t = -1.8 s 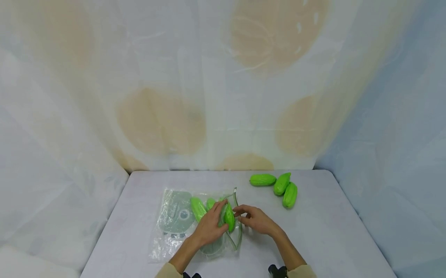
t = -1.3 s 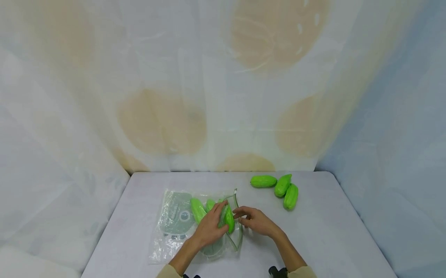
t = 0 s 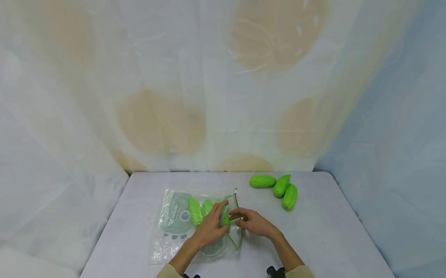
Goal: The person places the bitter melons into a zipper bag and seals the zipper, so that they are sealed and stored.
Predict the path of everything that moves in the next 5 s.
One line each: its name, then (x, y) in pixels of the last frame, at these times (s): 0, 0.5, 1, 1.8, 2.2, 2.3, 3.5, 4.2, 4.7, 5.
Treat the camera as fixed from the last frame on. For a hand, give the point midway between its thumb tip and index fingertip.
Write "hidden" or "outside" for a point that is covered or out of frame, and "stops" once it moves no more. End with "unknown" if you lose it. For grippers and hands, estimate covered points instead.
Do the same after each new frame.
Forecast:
right hand: (233, 218) (232, 219) (232, 220) (233, 219) (235, 219) (235, 219) (247, 211) (258, 201) (264, 198) (269, 197)

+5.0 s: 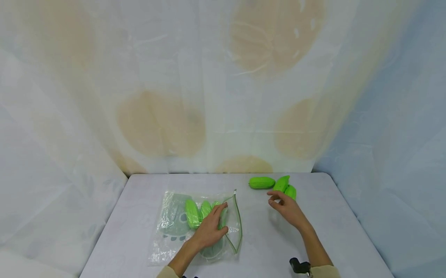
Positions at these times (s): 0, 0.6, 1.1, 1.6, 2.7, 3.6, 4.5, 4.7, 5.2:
right hand: (268, 198) (280, 196) (286, 197) (291, 196) (289, 198) (288, 199) (289, 199) stops

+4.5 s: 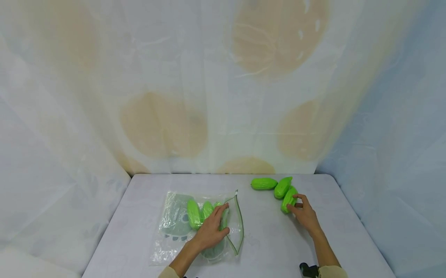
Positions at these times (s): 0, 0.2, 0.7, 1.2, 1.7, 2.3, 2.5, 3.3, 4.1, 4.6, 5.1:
green bitter melon: (289, 200) (289, 199) (289, 196) (283, 195) (274, 196) (266, 199) (264, 200) (257, 203) (251, 209) (247, 212) (243, 216)
right hand: (291, 200) (291, 199) (291, 197) (284, 196) (276, 197) (268, 200) (266, 201) (260, 205) (255, 211) (252, 215) (248, 217)

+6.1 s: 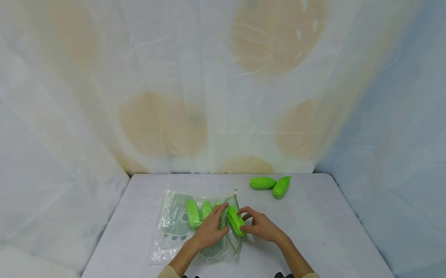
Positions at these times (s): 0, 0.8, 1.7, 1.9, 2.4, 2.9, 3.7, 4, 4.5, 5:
green bitter melon: (221, 214) (221, 214) (221, 214) (221, 214) (221, 214) (221, 214) (215, 215) (214, 214) stops
green bitter melon: (236, 222) (233, 224) (233, 224) (233, 224) (233, 224) (232, 224) (231, 225) (230, 225) (228, 224) (226, 224)
green bitter melon: (207, 210) (207, 210) (207, 210) (207, 210) (207, 210) (207, 210) (203, 213) (202, 214) (199, 215) (198, 215)

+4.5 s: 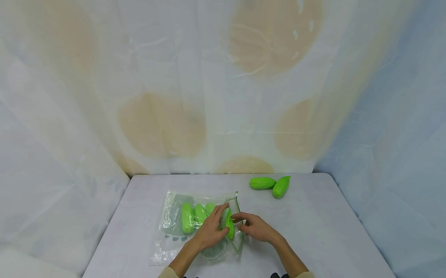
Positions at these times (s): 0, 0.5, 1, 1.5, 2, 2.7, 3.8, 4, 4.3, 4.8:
right hand: (235, 222) (234, 224) (235, 223) (235, 223) (236, 222) (238, 219) (248, 208) (252, 206) (259, 203) (269, 194)

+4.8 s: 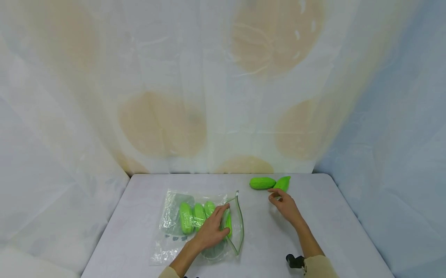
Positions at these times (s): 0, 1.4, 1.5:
right hand: (269, 194) (281, 186) (281, 186)

